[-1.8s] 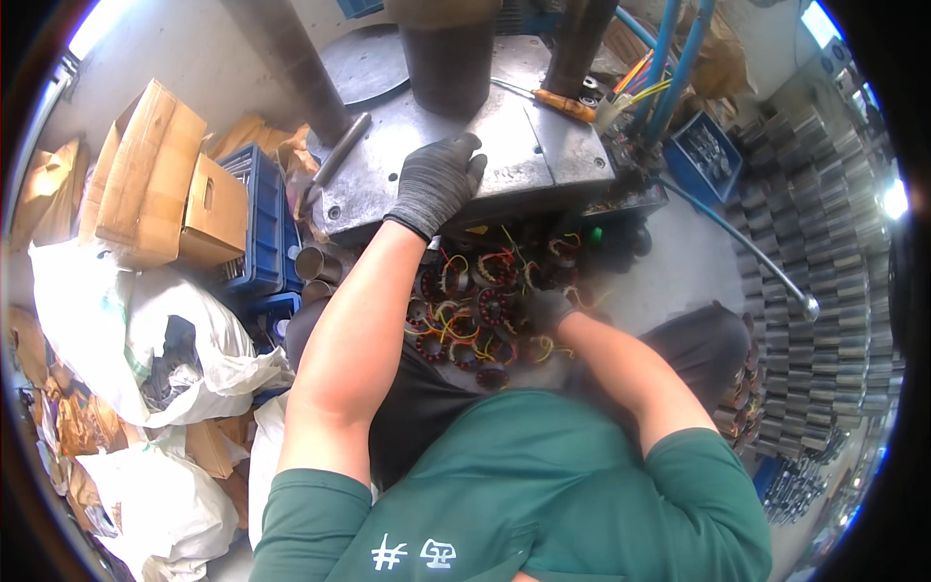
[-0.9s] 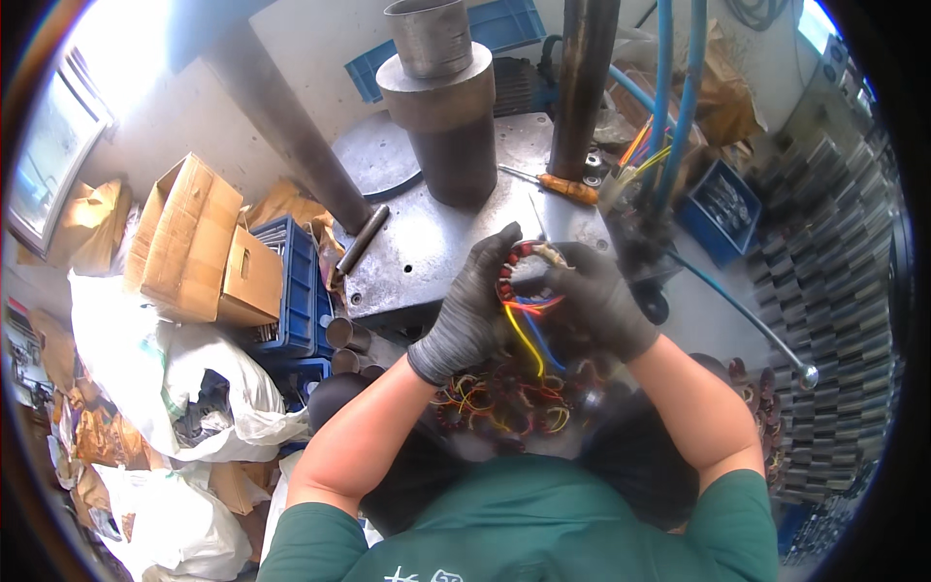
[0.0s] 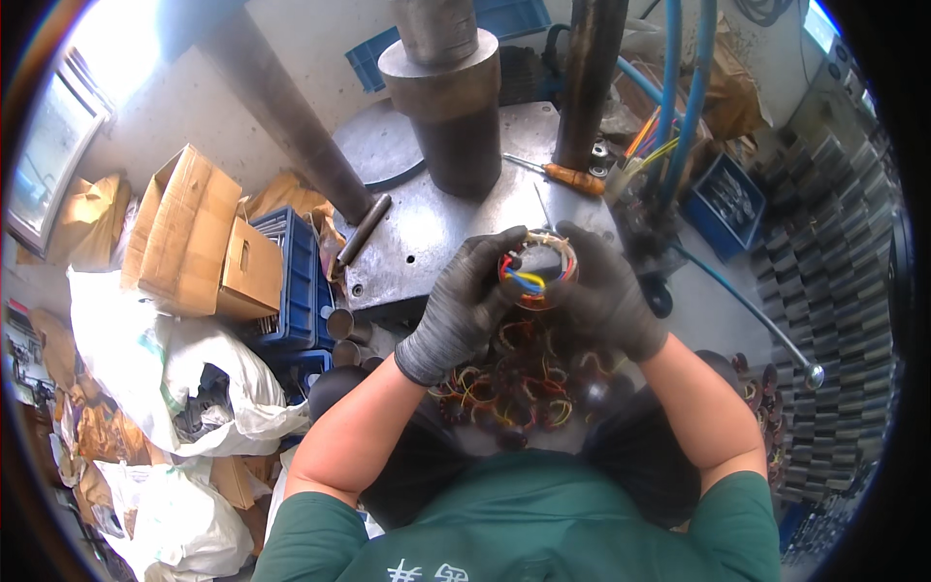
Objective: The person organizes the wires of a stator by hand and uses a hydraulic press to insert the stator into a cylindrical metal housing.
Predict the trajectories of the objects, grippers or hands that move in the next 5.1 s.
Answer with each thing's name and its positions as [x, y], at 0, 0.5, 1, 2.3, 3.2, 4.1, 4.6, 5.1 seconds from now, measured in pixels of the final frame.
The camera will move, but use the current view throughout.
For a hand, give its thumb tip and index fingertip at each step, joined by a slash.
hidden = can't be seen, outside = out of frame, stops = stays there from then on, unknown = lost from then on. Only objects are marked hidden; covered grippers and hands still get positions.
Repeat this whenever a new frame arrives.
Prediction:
ring stator with red windings and colored wires: [537, 269] [540, 268] [538, 278] [550, 292] [475, 274] [449, 225] [463, 227] [466, 232]
thin metal pick: [543, 205] [543, 205] [543, 205] [543, 205] [543, 205] [508, 241] [482, 266] [498, 266]
left hand: [527, 284]/[516, 232] [518, 287]/[527, 265] [518, 294]/[535, 264] [546, 316]/[553, 245] [523, 343]/[440, 203] [377, 225]/[474, 206] [392, 224]/[487, 212] [395, 225]/[500, 220]
right hand: [546, 290]/[562, 227] [556, 277]/[554, 238] [545, 294]/[544, 248] [536, 287]/[546, 231] [563, 274]/[549, 246] [588, 278]/[603, 269] [521, 315]/[512, 305] [534, 290]/[523, 283]

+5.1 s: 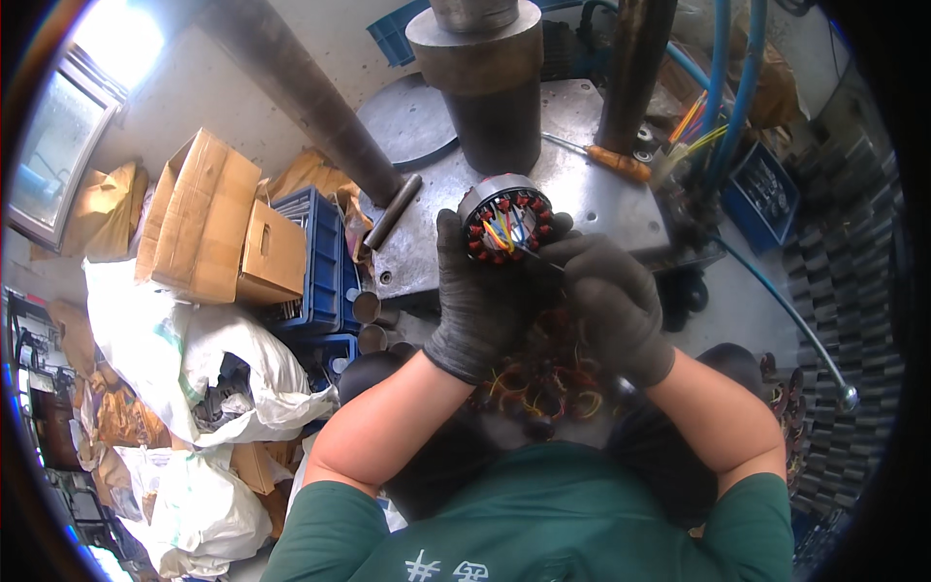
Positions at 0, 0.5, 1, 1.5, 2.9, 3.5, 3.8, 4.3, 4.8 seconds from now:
ring stator with red windings and colored wires: [506, 220] [506, 222] [508, 225] [507, 211] [488, 211] [482, 206] [481, 203] [478, 203] [458, 190]
thin metal pick: [540, 258] [549, 258] [544, 255] [518, 294] [547, 239] [538, 253] [536, 255] [547, 245] [582, 231]
left hand: [428, 211]/[543, 207] [424, 212]/[543, 205] [433, 211]/[539, 202] [446, 193]/[537, 196] [436, 204]/[516, 193] [430, 196]/[510, 189] [424, 195]/[508, 187] [423, 193]/[504, 185] [388, 194]/[491, 171]
right hand: [582, 288]/[569, 280] [602, 267]/[580, 256] [603, 258]/[582, 250] [586, 285]/[567, 277] [604, 279]/[593, 272] [595, 290]/[584, 283] [595, 294]/[585, 286] [606, 287]/[597, 278] [621, 262]/[615, 241]

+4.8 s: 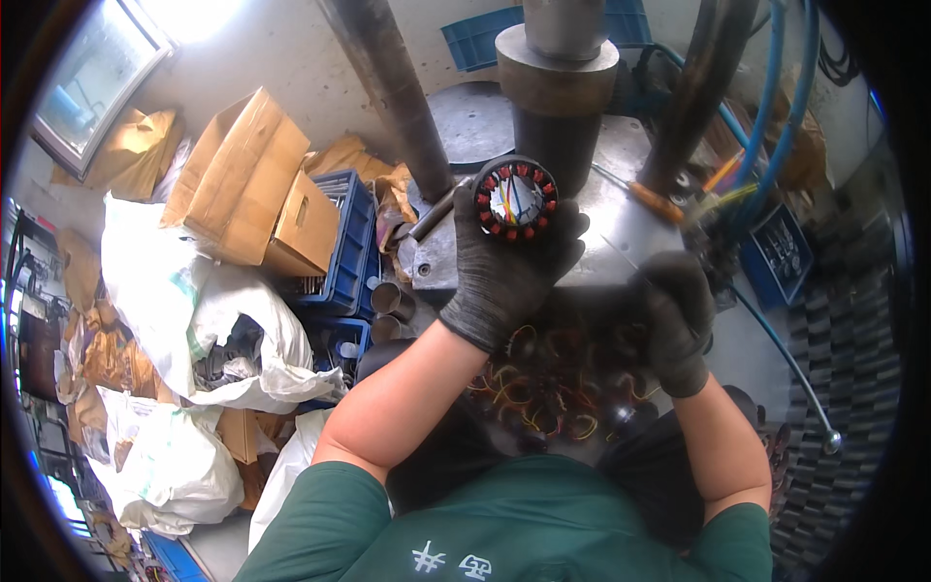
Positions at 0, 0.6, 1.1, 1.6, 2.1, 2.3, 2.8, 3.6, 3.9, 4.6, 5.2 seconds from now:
ring stator with red windings and colored wires: [515, 198] [519, 178] [596, 270] [644, 238] outside outside outside outside outside outside outside
thin metal pick: [623, 256] [613, 218] stops
left hand: [449, 188]/[547, 186] [488, 183]/[537, 172] [599, 297]/[578, 211] [613, 279]/[594, 183] outside outside outside [571, 16]/outside [497, 38]/outside [397, 399]/[378, 389] [397, 378]/[391, 371]
right hand: [652, 289]/[650, 270] [614, 269]/[612, 252] [614, 289]/[617, 264] [609, 313]/[608, 291] [587, 333]/[582, 309] [587, 334]/[582, 309] [570, 345]/[573, 316] [585, 348]/[581, 325] [597, 353]/[590, 331] [844, 415]/[868, 400] [872, 217]/[882, 225]

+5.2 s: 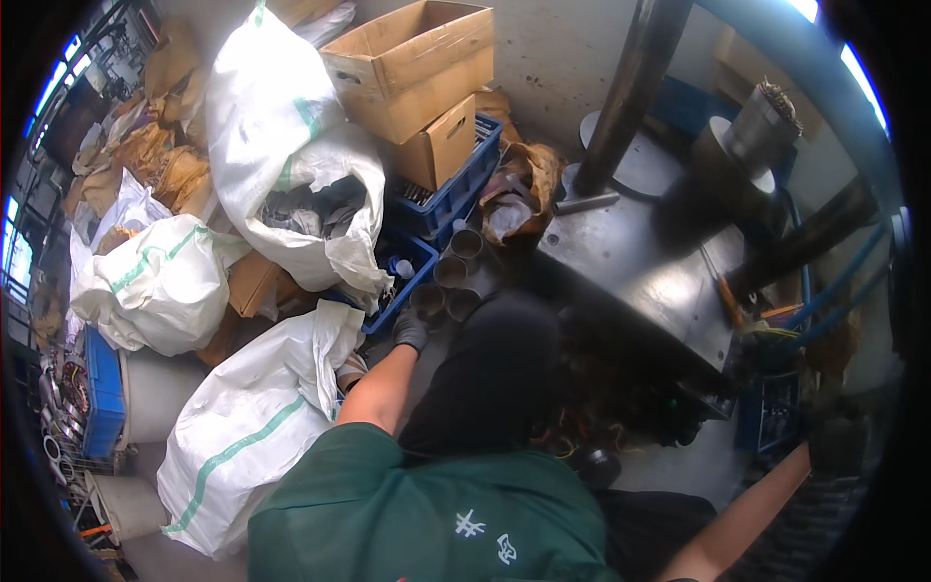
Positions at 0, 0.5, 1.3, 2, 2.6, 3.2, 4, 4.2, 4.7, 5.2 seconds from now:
shiny cylindrical metal housing: [426, 301] [436, 252] [681, 69] [728, 36] [769, 60] [765, 65] [782, 84] [780, 80] [794, 85] [790, 90]
blue press lever with metal ball knob: hidden hidden [790, 387] hidden hidden [764, 433] [747, 456] stops
left hand: [424, 318]/[421, 309] [435, 260]/[419, 239] [702, 123]/[686, 93] [752, 29]/[706, 3] [789, 70]/[766, 34] [785, 74]/[752, 30] [785, 125]/[760, 72] [775, 135]/[749, 83] [793, 148]/[766, 96] [800, 143]/[767, 106]

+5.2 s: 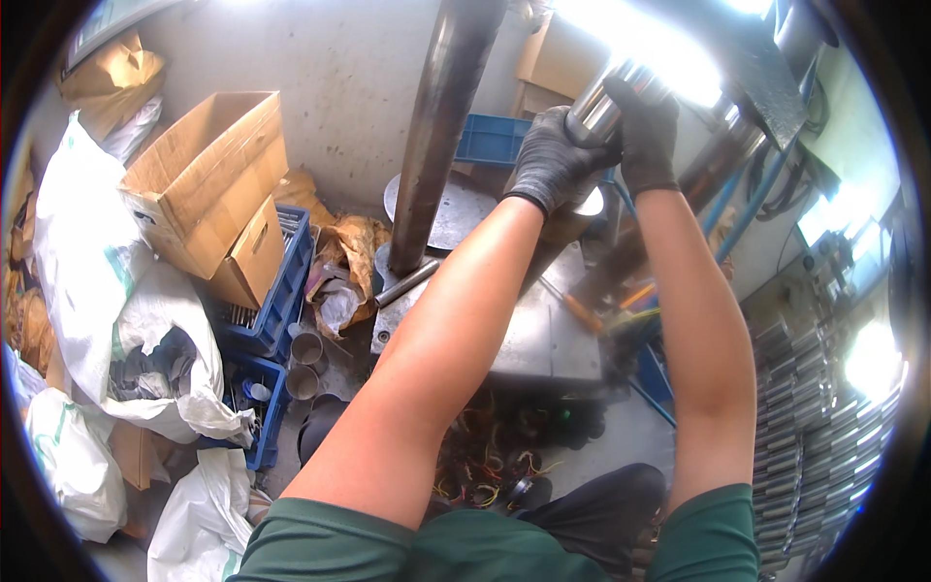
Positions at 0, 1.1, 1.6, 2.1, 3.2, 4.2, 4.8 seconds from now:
shiny cylindrical metal housing: [611, 99] [617, 95] [603, 93] [594, 89] [590, 91] [591, 93] [581, 100]
blue press lever with metal ball knob: [660, 409] [660, 409] [660, 423] [637, 444] stops
left hand: [629, 153]/[584, 122] [618, 161]/[589, 124] [604, 162]/[567, 110] [602, 151]/[559, 107] [595, 155]/[555, 104] [597, 163]/[560, 103] [588, 144]/[550, 106]
right hand: [611, 80]/[625, 75] [630, 204]/[639, 176] [681, 489]/[682, 457] [642, 517]/[652, 514] [657, 508]/[657, 501] [650, 513]/[656, 512] [657, 505]/[663, 503]

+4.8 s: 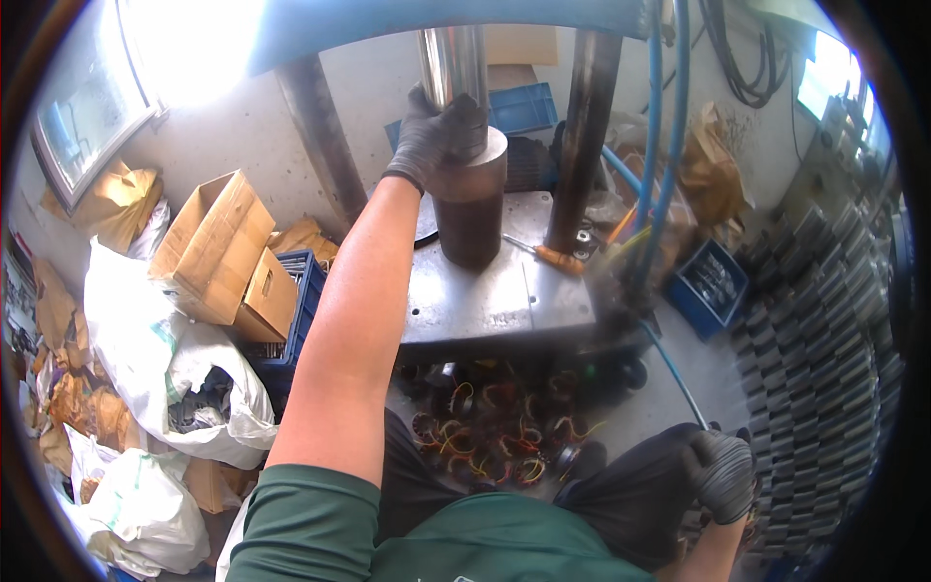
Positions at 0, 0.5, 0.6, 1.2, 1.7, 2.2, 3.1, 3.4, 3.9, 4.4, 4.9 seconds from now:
shiny cylindrical metal housing: [454, 67] [451, 77] [455, 78] [458, 88] [456, 97] [461, 102] [461, 105] [458, 105] [462, 118] [444, 276] [450, 266]
blue press lever with metal ball knob: [678, 380] [675, 377] [677, 377] [681, 377] [682, 365] [687, 368] [688, 366] [706, 315] [703, 261] [719, 355] [719, 355]
left hand: [473, 101]/[438, 86] [470, 104]/[437, 89] [475, 102]/[441, 88] [480, 101]/[452, 87] [477, 106]/[449, 94] [481, 109]/[465, 100] [479, 111]/[457, 102] [481, 109]/[439, 88] [488, 136]/[439, 104] [445, 263]/[448, 260] [437, 251]/[423, 257]
right hand: [688, 453]/[697, 449] [690, 451]/[697, 447] [691, 452]/[698, 448] [692, 451]/[702, 449] [707, 441]/[704, 425] [709, 443]/[704, 429] [717, 432]/[710, 422] [765, 264]/[765, 254] [743, 213]/[750, 198] [623, 379]/[634, 337] [468, 314]/[488, 256]

